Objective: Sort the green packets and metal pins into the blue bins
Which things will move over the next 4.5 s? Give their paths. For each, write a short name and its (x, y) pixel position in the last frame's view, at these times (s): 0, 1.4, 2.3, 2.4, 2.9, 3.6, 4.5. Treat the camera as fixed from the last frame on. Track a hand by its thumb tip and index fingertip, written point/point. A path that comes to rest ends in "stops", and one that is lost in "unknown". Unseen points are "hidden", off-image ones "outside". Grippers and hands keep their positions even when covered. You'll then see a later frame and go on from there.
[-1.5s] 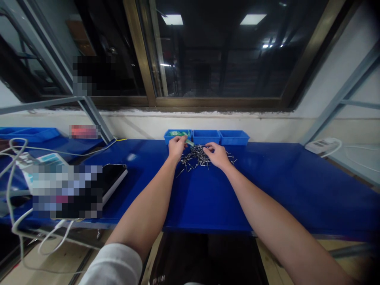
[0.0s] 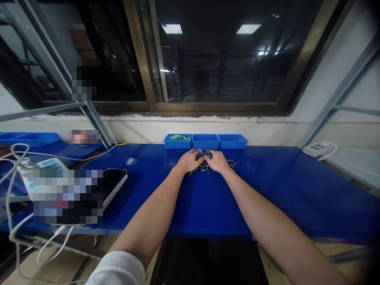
metal pin: hidden hidden hidden hidden (205, 153) (202, 151) (220, 142)
left hand: (204, 157)/(200, 153) (205, 160)/(203, 152) (203, 162)/(203, 158) (203, 162)/(203, 158) (202, 160)/(203, 158) (199, 152)/(201, 155) (196, 151)/(198, 148)
right hand: (206, 155)/(208, 151) (201, 153)/(204, 151) (205, 157)/(201, 158) (205, 157)/(201, 158) (207, 151)/(205, 149) (204, 151)/(203, 150) (219, 148)/(222, 138)

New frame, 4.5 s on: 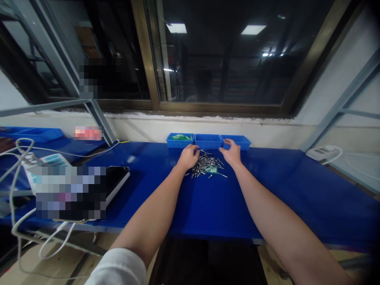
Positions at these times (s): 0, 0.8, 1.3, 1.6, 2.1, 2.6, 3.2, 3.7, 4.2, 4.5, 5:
metal pin: hidden hidden hidden (206, 153) (205, 151) (211, 147) hidden hidden hidden hidden hidden
left hand: (199, 151)/(200, 148) (205, 158)/(202, 152) (208, 161)/(205, 155) (208, 159)/(206, 153) (206, 153)/(205, 156) (203, 152)/(202, 148) (201, 155)/(201, 151) (206, 158)/(204, 154) (206, 158)/(205, 158) (206, 157)/(206, 154) (205, 153)/(206, 154)
right hand: (221, 148)/(225, 139) (214, 152)/(216, 146) (208, 157)/(208, 159) (208, 152)/(208, 154) (207, 149)/(206, 150) (212, 148)/(211, 144) (219, 151)/(225, 141) (219, 148)/(219, 145) (207, 158)/(207, 159) (208, 153)/(206, 154) (207, 150)/(206, 150)

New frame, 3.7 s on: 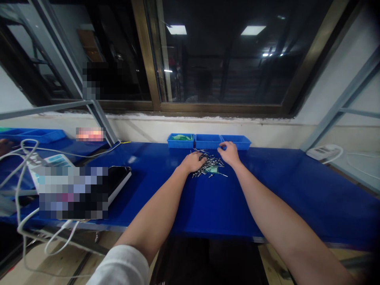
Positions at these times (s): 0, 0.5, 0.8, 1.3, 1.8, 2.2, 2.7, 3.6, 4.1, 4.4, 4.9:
left hand: (206, 158)/(204, 155) (206, 158)/(205, 158) (207, 157)/(206, 154) (205, 153)/(207, 154) (203, 151)/(204, 147) (201, 153)/(202, 149) (202, 154)/(202, 150) (207, 156)/(208, 153) (205, 152)/(206, 155) (204, 151)/(202, 145) (201, 152)/(199, 146)
right hand: (219, 148)/(219, 146) (208, 158)/(207, 159) (208, 153)/(207, 154) (208, 150)/(206, 150) (209, 150)/(209, 147) (211, 151)/(217, 139) (210, 151)/(216, 140) (208, 151)/(208, 152) (207, 151)/(207, 149) (210, 148)/(210, 146) (211, 153)/(218, 139)

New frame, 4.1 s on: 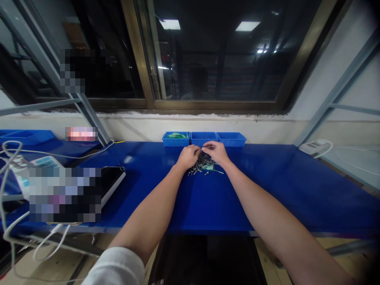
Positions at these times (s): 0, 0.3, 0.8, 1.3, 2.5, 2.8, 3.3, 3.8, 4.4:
metal pin: hidden hidden hidden hidden (203, 150) (202, 150) (210, 145) hidden hidden
left hand: (201, 150)/(202, 153) (200, 148)/(197, 143) (197, 150)/(195, 144) (197, 151)/(195, 146) (201, 152)/(203, 151) (200, 151)/(202, 153) (198, 151)/(198, 151) (198, 153)/(198, 154) (201, 156)/(201, 154)
right hand: (202, 149)/(203, 146) (205, 146)/(206, 144) (207, 151)/(213, 136) (204, 149)/(211, 139) (204, 147)/(205, 155) (203, 149)/(203, 149) (211, 144)/(211, 143) (217, 146)/(221, 137) (211, 148)/(215, 142)

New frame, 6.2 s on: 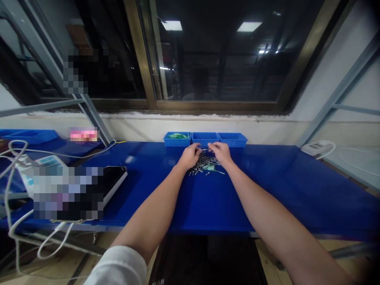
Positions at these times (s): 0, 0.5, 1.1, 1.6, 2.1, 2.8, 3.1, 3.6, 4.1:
metal pin: (204, 149) (220, 141) hidden hidden hidden hidden hidden hidden hidden
metal pin: hidden hidden hidden hidden (204, 153) (203, 150) (205, 148) (209, 145) hidden
left hand: (201, 150)/(202, 146) (198, 149)/(200, 143) (198, 150)/(200, 143) (203, 158)/(206, 157) (204, 157)/(206, 156) (205, 153)/(205, 155) (203, 152)/(202, 155) (204, 152)/(202, 148) (202, 153)/(201, 148)
right hand: (209, 143)/(208, 149) (219, 145)/(221, 140) (216, 150)/(222, 137) (205, 158)/(206, 158) (204, 153)/(204, 154) (202, 148)/(206, 151) (207, 144)/(206, 150) (209, 145)/(208, 145) (209, 148)/(213, 139)

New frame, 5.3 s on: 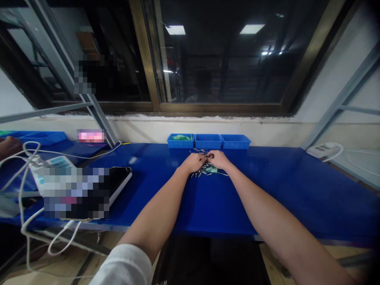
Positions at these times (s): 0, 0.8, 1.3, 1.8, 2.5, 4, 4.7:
metal pin: hidden (207, 152) (214, 144) hidden hidden hidden hidden
left hand: (206, 158)/(209, 160) (205, 154)/(207, 154) (204, 152)/(203, 147) (208, 159)/(205, 153) (207, 158)/(208, 156) (204, 153)/(201, 148) (207, 159)/(207, 157)
right hand: (207, 159)/(206, 158) (209, 151)/(209, 155) (216, 147)/(216, 143) (218, 150)/(220, 139) (208, 158)/(208, 159) (212, 150)/(216, 140) (208, 159)/(209, 158)

